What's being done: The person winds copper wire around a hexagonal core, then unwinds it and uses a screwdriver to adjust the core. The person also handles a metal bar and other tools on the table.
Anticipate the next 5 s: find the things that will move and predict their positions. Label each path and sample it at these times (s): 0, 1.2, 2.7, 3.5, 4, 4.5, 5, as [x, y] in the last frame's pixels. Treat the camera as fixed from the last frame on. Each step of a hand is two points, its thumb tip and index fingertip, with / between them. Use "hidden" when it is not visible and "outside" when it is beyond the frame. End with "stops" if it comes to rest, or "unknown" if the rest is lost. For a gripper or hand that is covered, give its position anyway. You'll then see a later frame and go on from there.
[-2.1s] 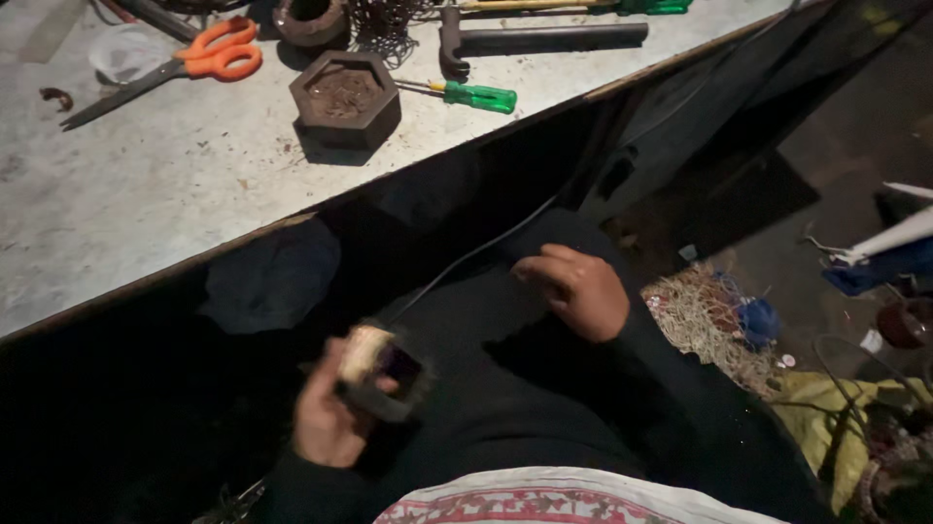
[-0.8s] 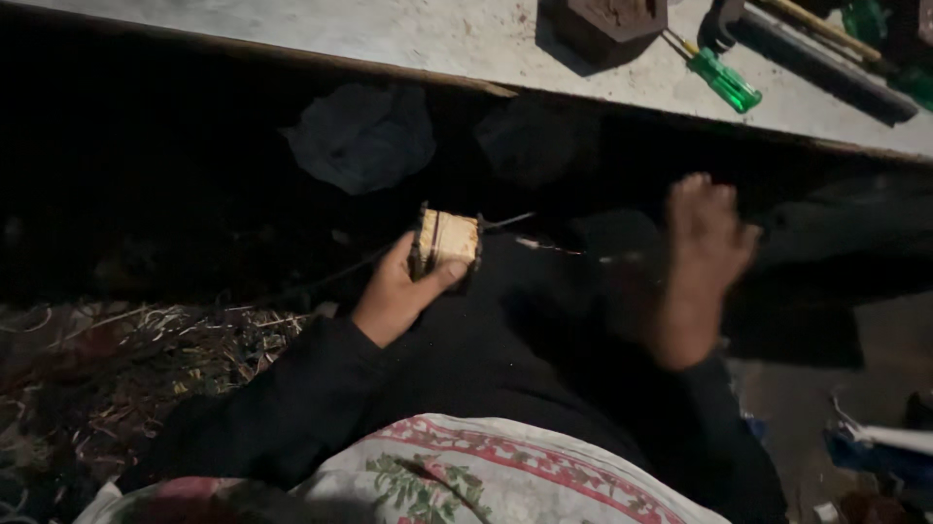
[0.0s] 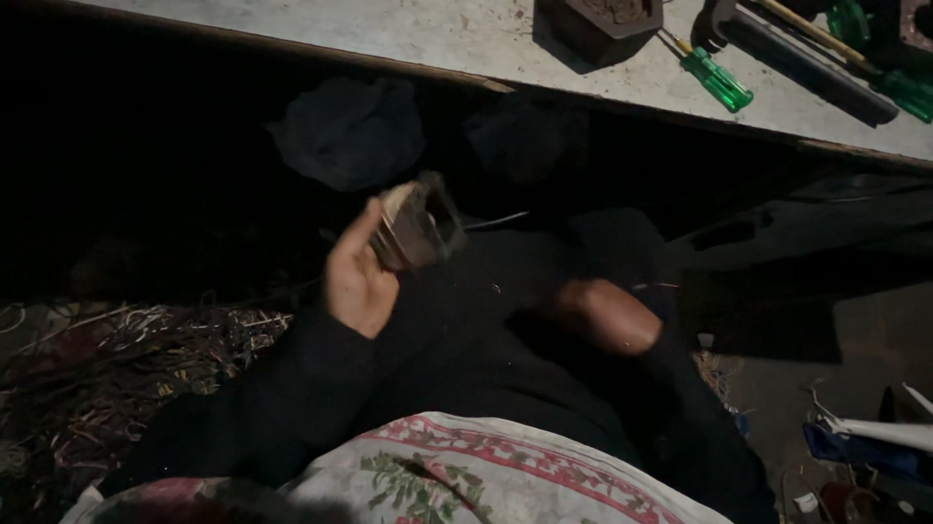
square bobbin wrapped in tan paper: [417, 223] [486, 290] [463, 257] [428, 243] [409, 215] [476, 269] [469, 275]
thin copper wire: [653, 285] hidden [501, 254] [524, 338] [524, 305] [524, 267] [510, 271]
left hand: [366, 210]/[399, 197] [463, 269]/[482, 282] [449, 261]/[455, 246] [385, 225]/[410, 222] [382, 211]/[404, 209] [460, 271]/[467, 263] [464, 276]/[465, 270]
right hand: [573, 312]/[558, 309] [568, 282]/[543, 257] [528, 296]/[520, 255] [570, 352]/[550, 347] [748, 334]/[741, 312] [700, 231]/[753, 180] [526, 293]/[519, 249]

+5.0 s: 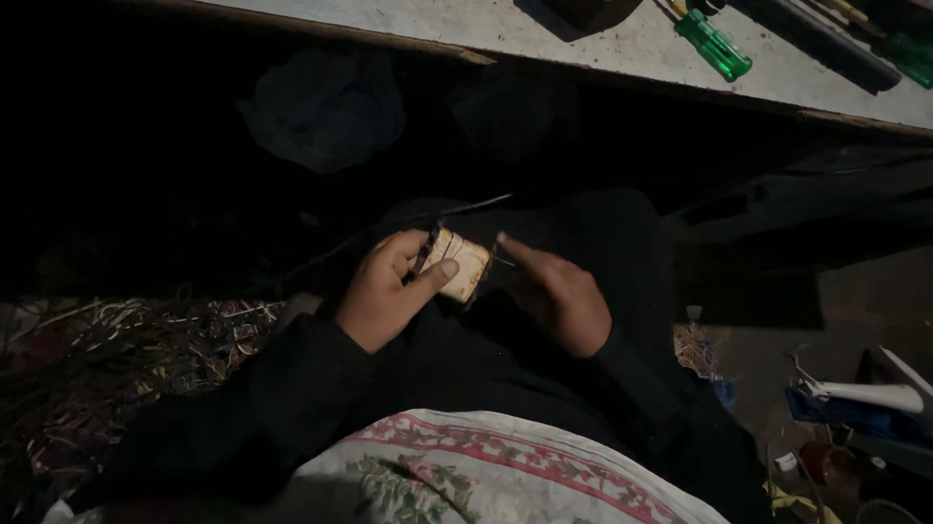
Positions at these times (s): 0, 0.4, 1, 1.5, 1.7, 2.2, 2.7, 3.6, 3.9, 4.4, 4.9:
square bobbin wrapped in tan paper: [458, 265] [439, 258] [362, 192] [451, 259] [447, 250] [469, 285] [381, 185] [514, 269] [526, 272] [528, 241] [553, 211]
thin copper wire: [500, 261] [521, 280] [549, 306] [581, 228] [566, 240] [498, 253] [578, 346] [683, 235] [634, 285] hidden hidden
left hand: [453, 267]/[453, 260] [432, 242]/[440, 241] [334, 183]/[353, 172] [435, 242]/[447, 232] [432, 239]/[440, 231] [459, 265]/[467, 262] [358, 183]/[381, 181] [496, 244]/[512, 250] [500, 235]/[520, 246] [518, 232]/[525, 223] [503, 187]/[527, 189]
right hand: [517, 283]/[510, 237] [521, 282]/[510, 254] [603, 317]/[586, 314] [753, 197]/[735, 194] [658, 228]/[707, 171] [535, 271]/[531, 239] [619, 350]/[600, 355] [570, 302]/[580, 234] [536, 309]/[531, 288] [693, 336]/[673, 329] [891, 319]/[852, 309]

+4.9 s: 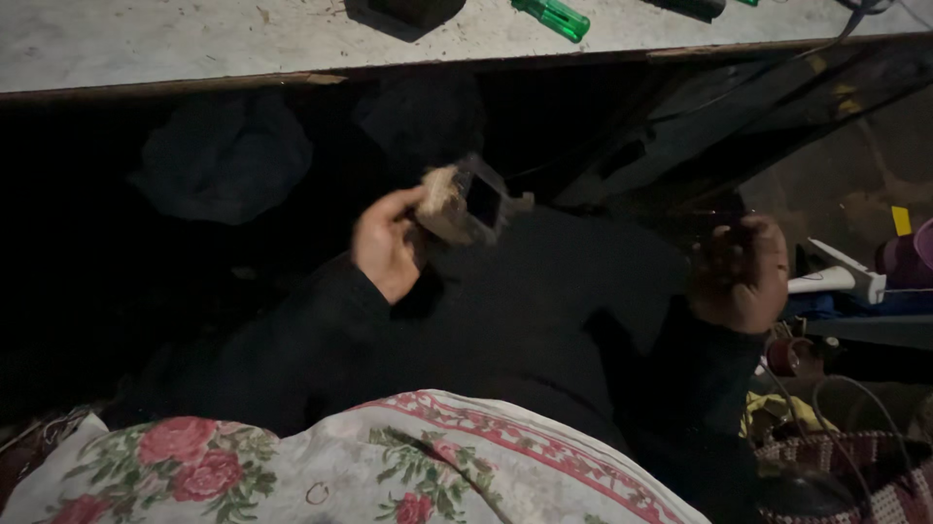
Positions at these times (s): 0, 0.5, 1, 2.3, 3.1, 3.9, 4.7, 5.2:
square bobbin wrapped in tan paper: [464, 204] [402, 195] [318, 227] [404, 265] [343, 281] [345, 259] [380, 272] [452, 299]
left hand: [409, 192]/[436, 188] [361, 188]/[396, 180] [283, 222]/[305, 209] [395, 307]/[386, 273] [318, 270]/[352, 261] [303, 269]/[350, 257] [389, 322]/[398, 284] [442, 332]/[450, 310]
right hand: [781, 230]/[749, 229] [769, 251]/[735, 259] [674, 217]/[702, 194] [436, 243]/[411, 225] [389, 301]/[375, 272] [397, 312]/[380, 300] [419, 299]/[412, 260] [500, 239]/[494, 237]

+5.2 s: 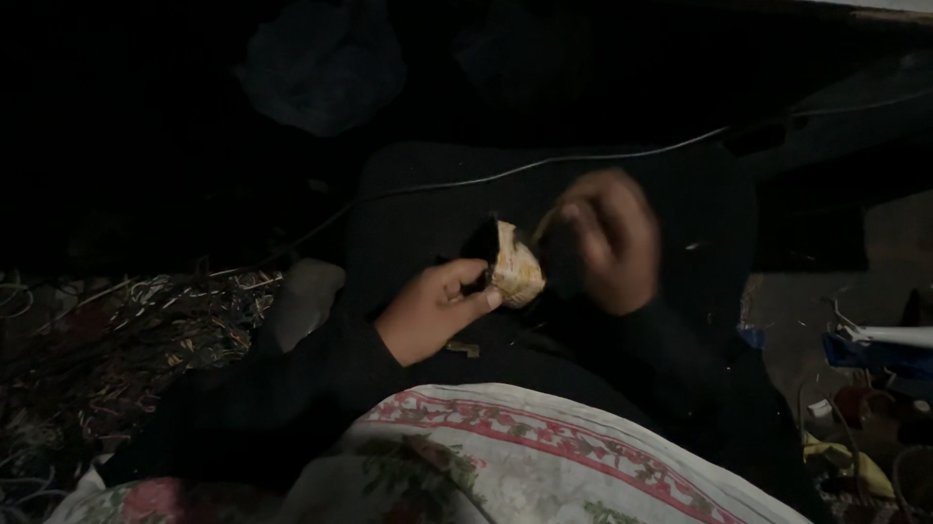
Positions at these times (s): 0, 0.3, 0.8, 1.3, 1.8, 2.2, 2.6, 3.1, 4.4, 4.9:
square bobbin wrapped in tan paper: [513, 265] [523, 268] [490, 262] [468, 247] [473, 254] [484, 258] [457, 251] [224, 84] outside outside
thin copper wire: [657, 282] [657, 282] [657, 282] [657, 282] [657, 282] [657, 282] [608, 275] [543, 266] [651, 168] [731, 200]
left hand: [498, 296]/[509, 277] [498, 307]/[505, 287] [467, 269]/[485, 272] [433, 238]/[452, 256] [435, 240]/[431, 275] [444, 246]/[445, 276] [416, 247]/[407, 272] [224, 114]/[259, 111] outside [548, 262]/[553, 270]
right hand: [575, 210]/[569, 206] [634, 192]/[644, 127] [573, 221]/[563, 193] [512, 280]/[510, 232] [483, 286]/[487, 279] [535, 249]/[534, 248] [561, 207]/[582, 150] [546, 314]/[548, 303] [805, 230]/[800, 194] [866, 215]/[879, 176]

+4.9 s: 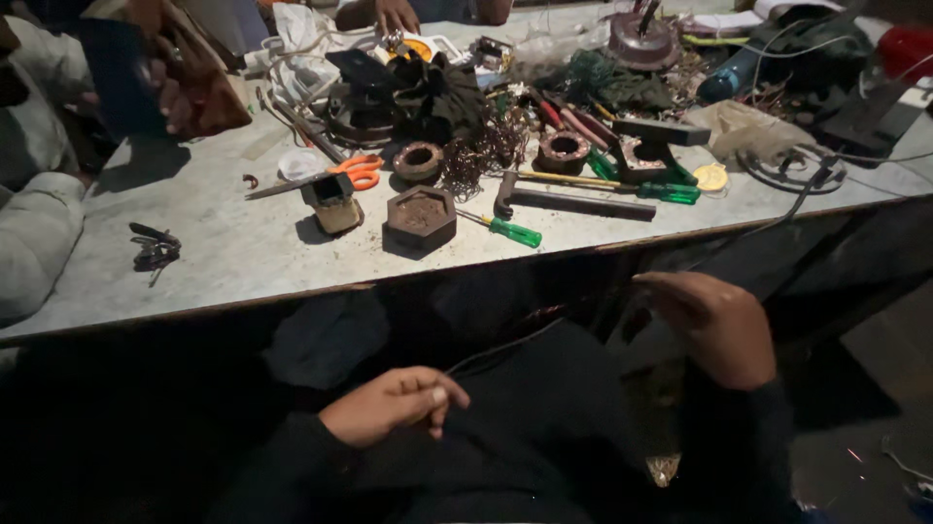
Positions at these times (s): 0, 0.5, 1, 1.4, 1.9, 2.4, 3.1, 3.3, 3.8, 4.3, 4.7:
thin copper wire: [539, 316] [494, 329] [167, 321] [366, 355] [289, 343] [430, 420] [368, 326] [388, 327] [434, 389] [422, 423] [194, 350]
left hand: [448, 393]/[468, 401] [385, 417]/[413, 399] [194, 325]/[211, 276] [385, 366]/[399, 314] [256, 338]/[324, 283] [389, 412]/[463, 416] [268, 347]/[401, 301] [434, 384]/[398, 294] [474, 429]/[447, 351] [409, 430]/[445, 438] [153, 407]/[215, 298]
right hand: [654, 301]/[642, 275] [655, 289]/[636, 258] [441, 457]/[411, 441] [493, 392]/[465, 382] [402, 450]/[385, 411] [477, 384]/[476, 369] [466, 412]/[449, 382] [456, 451]/[433, 428] [467, 418]/[454, 394] [491, 365]/[474, 345] [402, 453]/[364, 418]

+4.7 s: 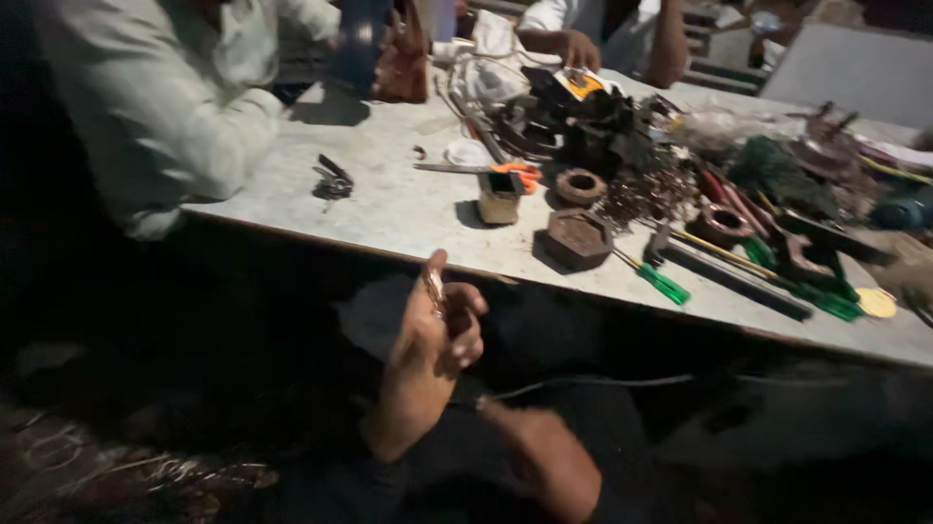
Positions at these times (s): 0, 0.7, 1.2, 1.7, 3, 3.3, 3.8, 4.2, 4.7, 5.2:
thin copper wire: [434, 291] [556, 405] [525, 340] [489, 289] [626, 403] [499, 253] [610, 460] [535, 340] [591, 446] [541, 300]
left hand: [431, 326]/[452, 254] [517, 425]/[575, 399] [579, 403]/[534, 313] [512, 334]/[513, 245] [576, 324]/[644, 428] [494, 270]/[538, 219] [541, 387]/[633, 470] [590, 399]/[548, 323] [588, 523]/[592, 449] [594, 363]/[552, 272]
right hand: [508, 460]/[488, 412] [598, 410]/[582, 379] [583, 460]/[567, 424] [538, 483]/[521, 437] [631, 455]/[627, 440] [588, 470]/[578, 442] [646, 427]/[629, 414] [593, 468]/[576, 438] [712, 479]/[703, 448] [559, 499]/[546, 449]

